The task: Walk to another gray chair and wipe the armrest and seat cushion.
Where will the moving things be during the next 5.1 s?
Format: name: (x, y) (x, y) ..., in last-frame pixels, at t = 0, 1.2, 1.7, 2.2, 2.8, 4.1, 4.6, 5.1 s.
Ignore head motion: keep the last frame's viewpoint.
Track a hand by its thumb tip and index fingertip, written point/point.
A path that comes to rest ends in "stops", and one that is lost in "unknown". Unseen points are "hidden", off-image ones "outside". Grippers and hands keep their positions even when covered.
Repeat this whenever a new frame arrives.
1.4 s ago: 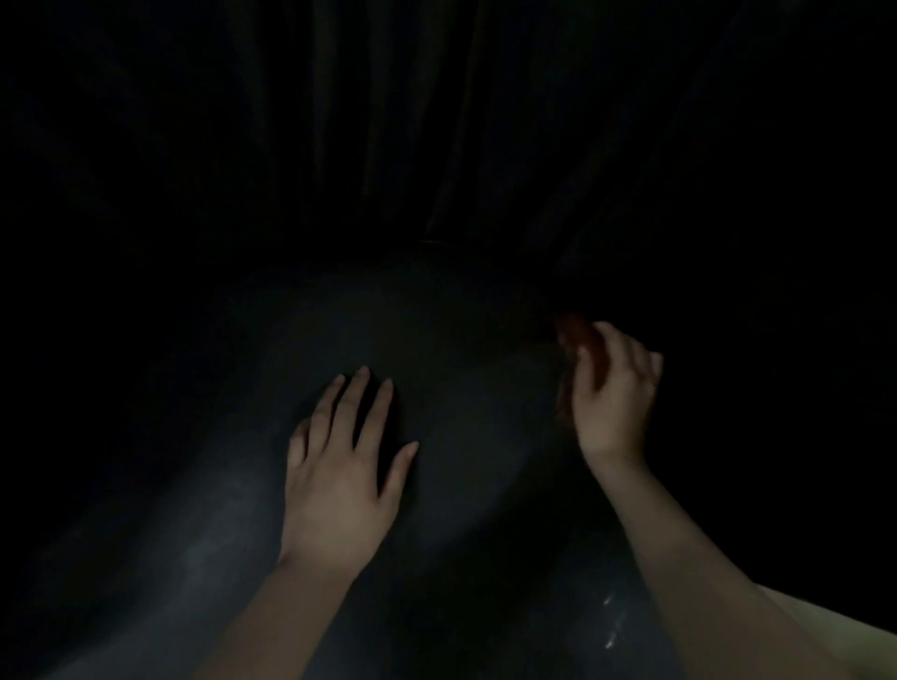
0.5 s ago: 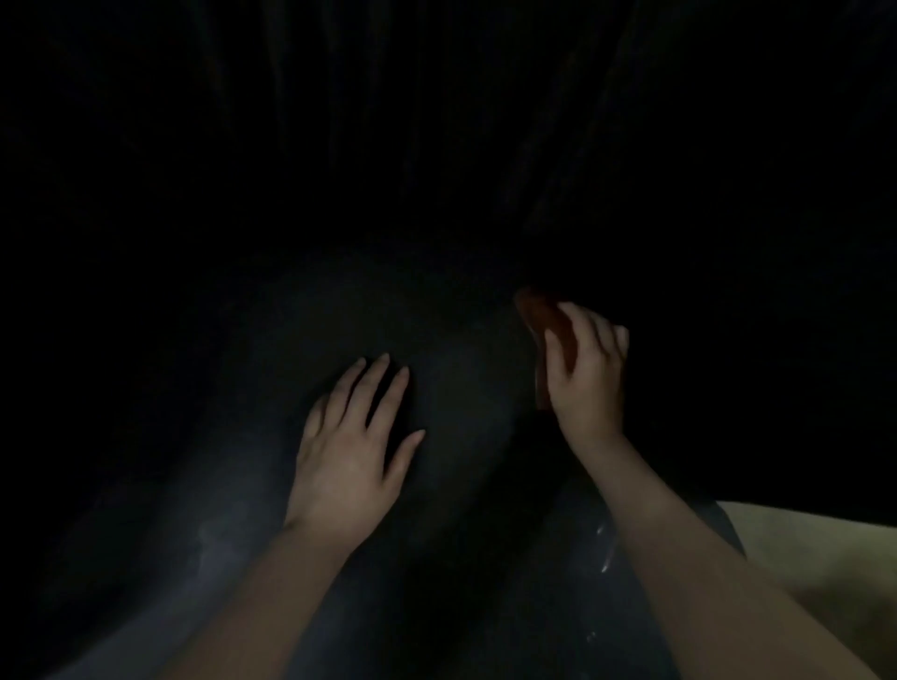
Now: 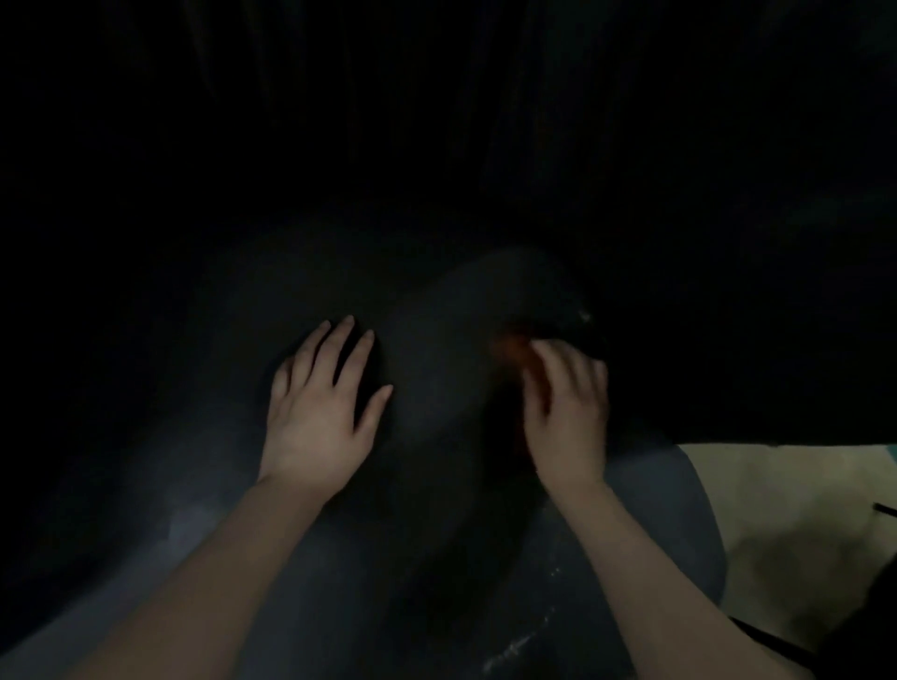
brown folded cloth: (526, 381) (577, 414) (564, 289) (492, 331) (518, 434) (652, 481) (622, 430) (646, 446)
left hand: (382, 385)/(361, 339) (439, 384)/(418, 334) (435, 383)/(415, 333) (434, 383)/(415, 333) (439, 468)/(422, 410) (486, 513)/(474, 449) stops
right hand: (533, 372)/(534, 341) (582, 403)/(583, 372) (567, 292)/(593, 273) (495, 333)/(481, 300) (528, 441)/(508, 406) (666, 479)/(680, 453) (637, 425)/(649, 397) (657, 446)/(672, 422)

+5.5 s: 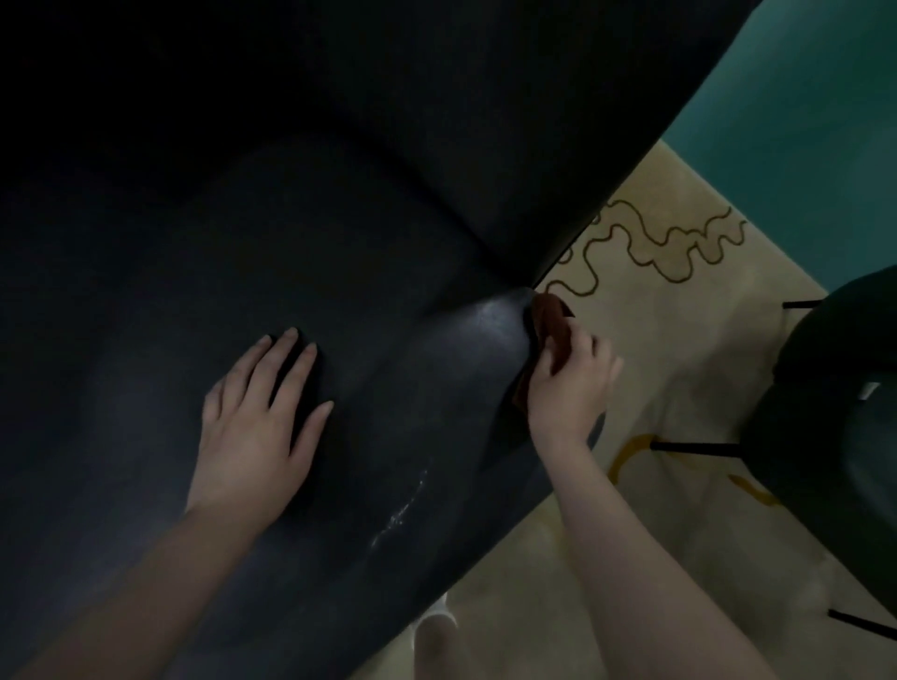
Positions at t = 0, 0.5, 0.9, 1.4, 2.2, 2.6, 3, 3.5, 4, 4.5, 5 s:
brown folded cloth: (549, 342) (520, 361) (442, 436) (387, 492) (453, 500) (323, 561) (408, 515) (359, 615) outside outside hidden
left hand: (322, 402)/(302, 349) (317, 422)/(302, 366) (303, 467)/(293, 404) (293, 497)/(286, 428) (266, 595)/(252, 523) (237, 636)/(221, 560) (221, 652)/(210, 571) outside/(143, 636) outside outside unknown
right hand: (553, 348)/(569, 324) (530, 357)/(537, 334) (450, 438)/(448, 404) (398, 502)/(391, 465) (458, 501)/(464, 467) (331, 582)/(323, 541) (408, 523)/(424, 491) (365, 616)/(371, 579) outside/(250, 652) outside unknown

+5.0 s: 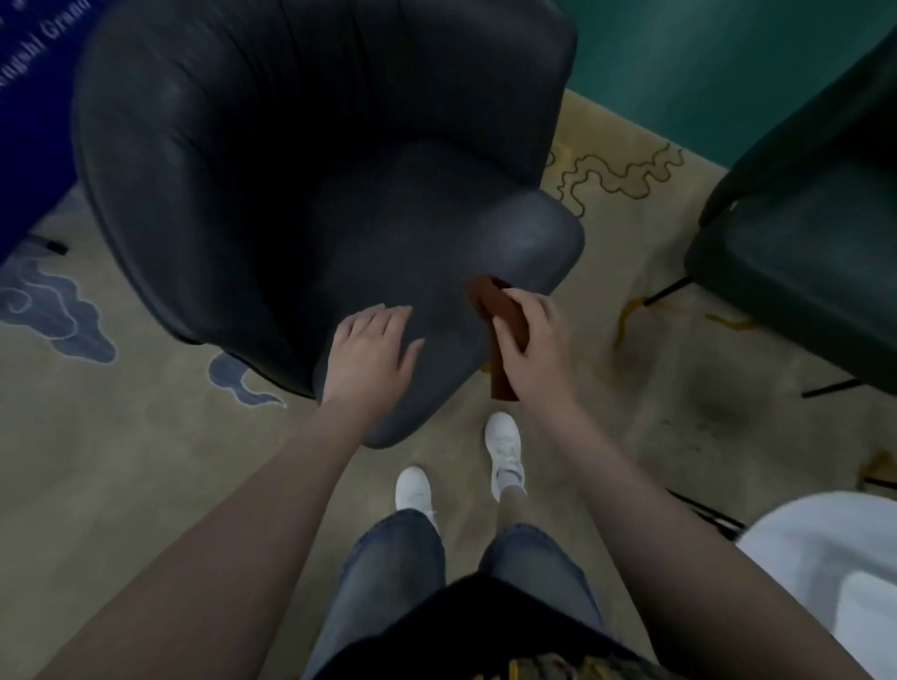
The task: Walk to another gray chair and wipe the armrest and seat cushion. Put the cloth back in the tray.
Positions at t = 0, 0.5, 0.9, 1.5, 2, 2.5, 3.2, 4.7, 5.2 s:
brown folded cloth: (503, 329) (638, 420) (848, 527) outside outside outside outside outside outside
left hand: (414, 340)/(400, 312) (491, 374)/(478, 329) (675, 413)/(668, 359) outside outside outside outside outside outside
right hand: (501, 319)/(506, 294) (645, 403)/(657, 376) (867, 516)/(888, 488) outside outside outside outside outside outside

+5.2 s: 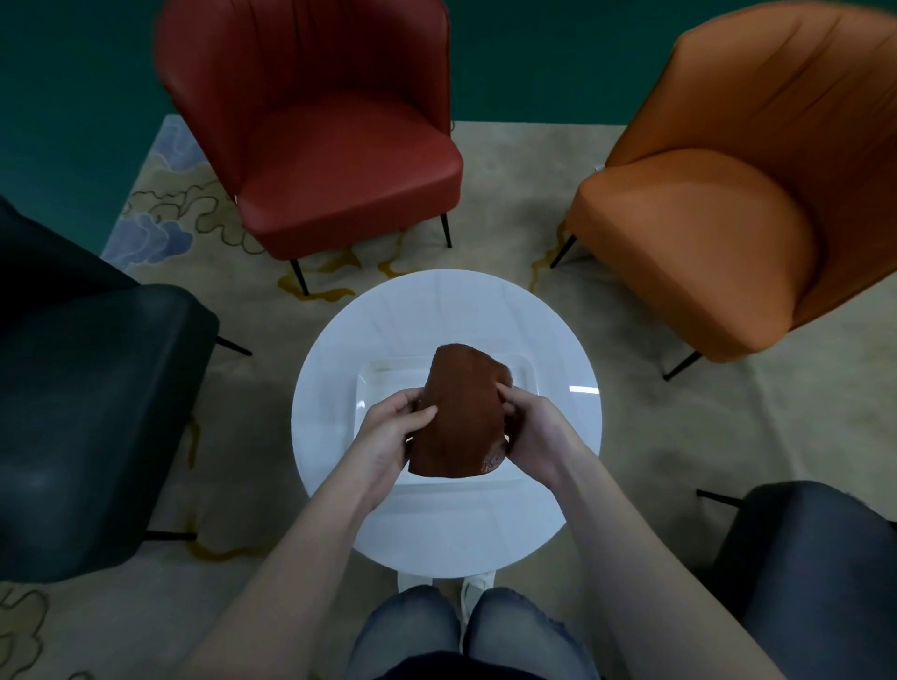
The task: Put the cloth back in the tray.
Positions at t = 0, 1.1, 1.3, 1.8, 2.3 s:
brown folded cloth: (460, 412) (471, 426) (474, 425) (455, 420) (445, 420)
left hand: (438, 412)/(444, 398) (481, 408)/(482, 391) (461, 395)/(465, 386) (439, 391)/(436, 387) (422, 401)/(413, 403)
right hand: (489, 388)/(479, 395) (501, 379)/(481, 376) (503, 371)/(490, 381) (478, 382)/(487, 386) (471, 396)/(477, 391)

